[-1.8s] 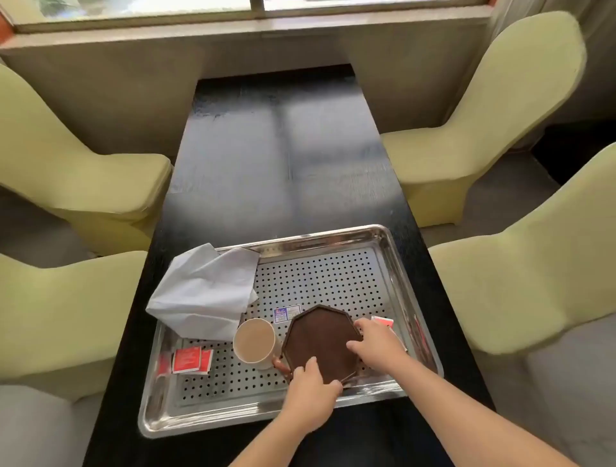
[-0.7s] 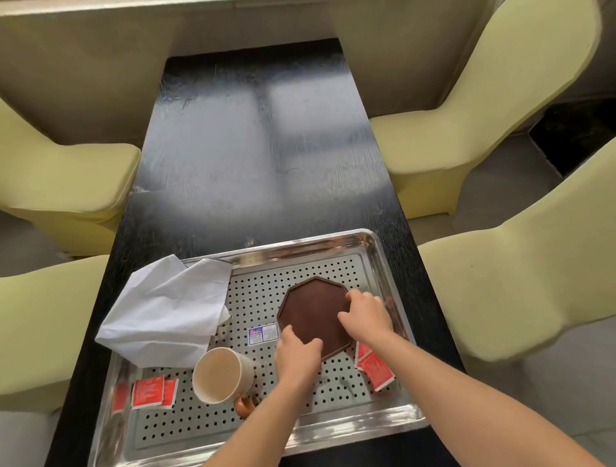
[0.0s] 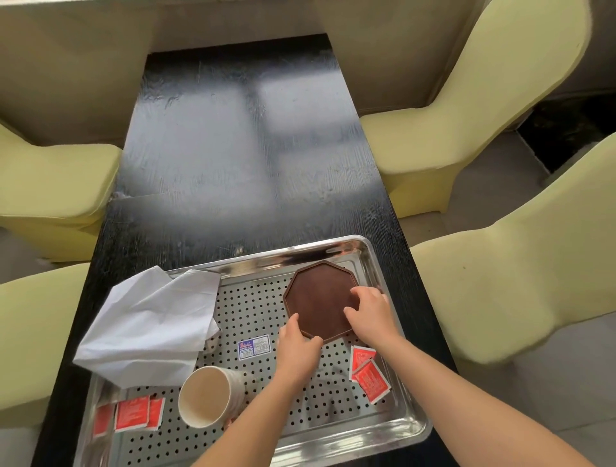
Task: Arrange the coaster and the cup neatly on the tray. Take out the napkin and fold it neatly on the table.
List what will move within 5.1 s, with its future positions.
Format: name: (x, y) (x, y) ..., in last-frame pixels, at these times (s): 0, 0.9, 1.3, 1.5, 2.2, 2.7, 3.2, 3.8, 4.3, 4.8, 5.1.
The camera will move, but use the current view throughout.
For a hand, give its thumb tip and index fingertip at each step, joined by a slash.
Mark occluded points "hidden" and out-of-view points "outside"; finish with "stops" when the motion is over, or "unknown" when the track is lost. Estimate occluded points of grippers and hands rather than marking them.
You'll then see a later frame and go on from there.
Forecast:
cream cup with brown handle: (211, 397) (208, 400) (225, 383) (276, 328) (316, 288) (304, 291) stops
white cloth napkin: (151, 327) (151, 327) (151, 327) (151, 327) (151, 327) (151, 327) (155, 317) (154, 325) (224, 388) (239, 395) (239, 395)
left hand: (316, 339)/(296, 312) outside/(221, 458) (212, 457)/(201, 428) (212, 451)/(201, 419) (208, 442)/(196, 411) (189, 453)/(179, 422) outside/(164, 438) outside/(160, 442) outside/(164, 449) outside/(144, 466) outside
right hand: (347, 304)/(352, 285) (213, 437)/(231, 436) (242, 406)/(253, 419) (287, 360)/(292, 376) (325, 311)/(325, 321) (210, 344)/(216, 329) (93, 378)/(107, 324) (177, 300)/(163, 291) (246, 392)/(232, 381) (303, 414)/(295, 392) outside/(302, 446)

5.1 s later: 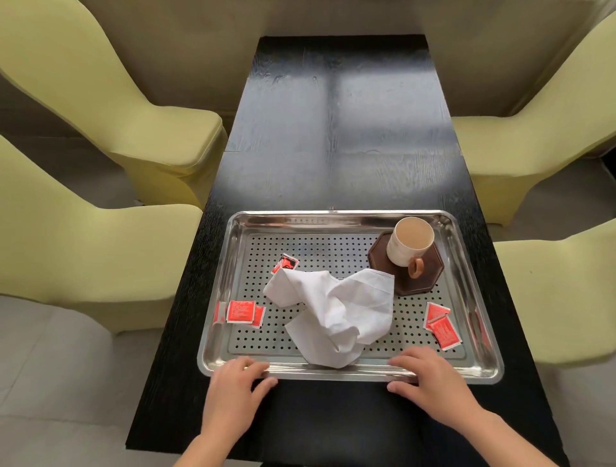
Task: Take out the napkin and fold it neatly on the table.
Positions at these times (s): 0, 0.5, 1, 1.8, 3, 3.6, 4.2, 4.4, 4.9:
white cloth napkin: (333, 314) (333, 314) (333, 314) (333, 314) (333, 225) (312, 250) (341, 357) (341, 360) (358, 353)
perforated steel tray: (346, 290) (346, 289) (344, 262) (343, 224) (341, 219) stops
left hand: (275, 375)/(269, 359) (273, 385)/(275, 371) (279, 337)/(281, 325) (279, 280)/(280, 275) (311, 230)/(316, 222) (254, 234)/(256, 216) (274, 358)/(263, 350) (276, 366)/(255, 362) (256, 370)/(259, 370)
right hand: (387, 385)/(386, 362) (387, 380)/(383, 367) (383, 345)/(380, 334) (373, 288)/(371, 282) (374, 238)/(377, 234) (384, 258)/(386, 251) (426, 351)/(421, 345) (424, 343)/(422, 335) (472, 332)/(476, 322)

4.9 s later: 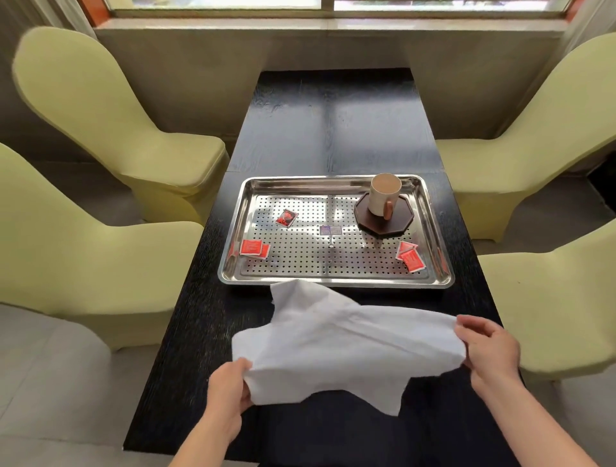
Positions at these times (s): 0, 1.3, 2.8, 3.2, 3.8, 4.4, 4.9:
white cloth napkin: (345, 350) (336, 359) (351, 412) (352, 437) (346, 451) (336, 405) (335, 395)
left hand: (250, 369)/(253, 370) (254, 371)/(262, 369) outside/(232, 437) outside (224, 441)/(231, 446) (234, 374)/(237, 379) (238, 357)/(225, 347)
right hand: (451, 330)/(454, 320) (405, 419)/(419, 408) (488, 444)/(483, 440) outside (489, 416)/(479, 420) (420, 333)/(419, 332) (412, 335)/(419, 318)

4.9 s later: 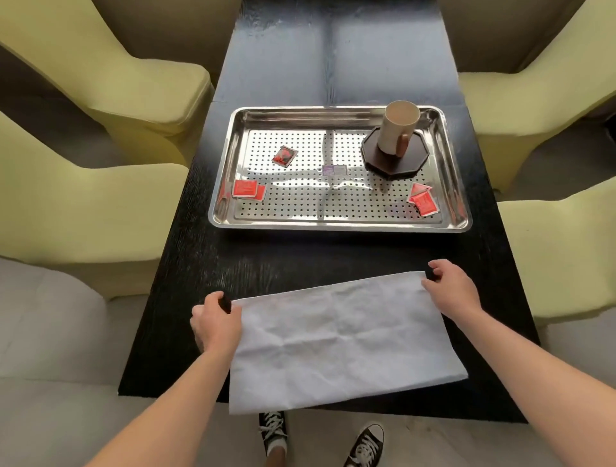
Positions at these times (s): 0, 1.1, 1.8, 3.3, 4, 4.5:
white cloth napkin: (340, 341) (336, 341) (357, 343) (394, 332) (394, 336) (396, 338)
left hand: (235, 305)/(221, 295) (238, 389)/(226, 383) (267, 364)/(279, 358) (425, 367)/(417, 345) (346, 439)/(360, 412) (337, 424)/(344, 421)
right hand: (423, 281)/(431, 264) (429, 374)/(432, 341) (359, 373)/(352, 356) (442, 327)/(446, 309) (451, 367)/(467, 362) (462, 380)/(466, 376)

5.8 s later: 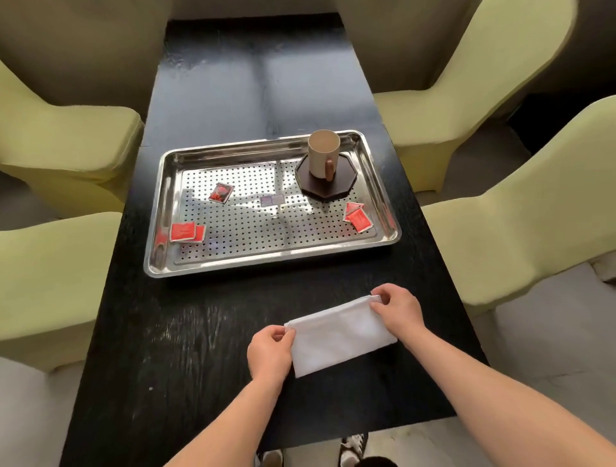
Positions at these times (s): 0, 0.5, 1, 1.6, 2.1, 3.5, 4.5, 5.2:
white cloth napkin: (338, 334) (338, 333) (336, 332) (336, 332) (337, 332) (364, 321) stops
left hand: (290, 328)/(290, 331) (299, 351)/(276, 354) (296, 350)/(295, 358) (294, 349)/(288, 346) (293, 349)/(296, 345) (355, 314)/(357, 306) (374, 336)/(365, 313) (378, 347)/(359, 314)
right hand: (372, 300)/(373, 290) (344, 331)/(338, 312) (343, 311)/(338, 305) (368, 319)/(361, 308) (332, 308)/(329, 294) (383, 322)/(380, 318) (380, 327)/(378, 311) (384, 337)/(377, 309)

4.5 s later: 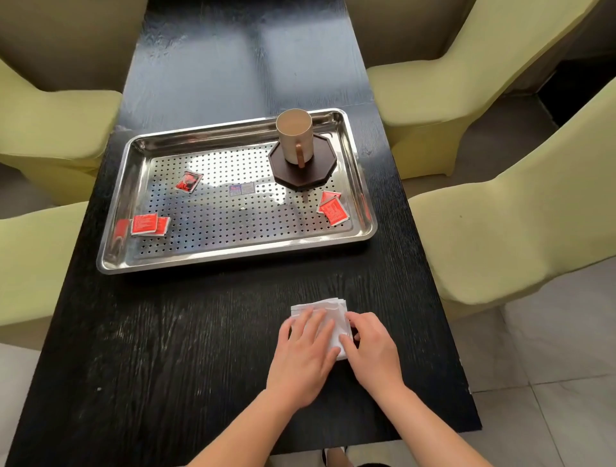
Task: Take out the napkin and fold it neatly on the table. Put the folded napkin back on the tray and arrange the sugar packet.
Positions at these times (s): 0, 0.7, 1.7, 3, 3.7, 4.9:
white cloth napkin: (324, 325) (323, 329) (319, 334) (203, 160) stops
left hand: (333, 345)/(329, 317) (338, 356)/(323, 318) (226, 338)/(208, 311) (141, 301)/(114, 291) (140, 301)/(114, 289) (100, 261)/(92, 263)
right hand: (343, 333)/(343, 315) (349, 344)/(345, 313) (331, 338)/(349, 331) (221, 160)/(225, 158) (221, 163)/(223, 147) (208, 215)/(206, 205)

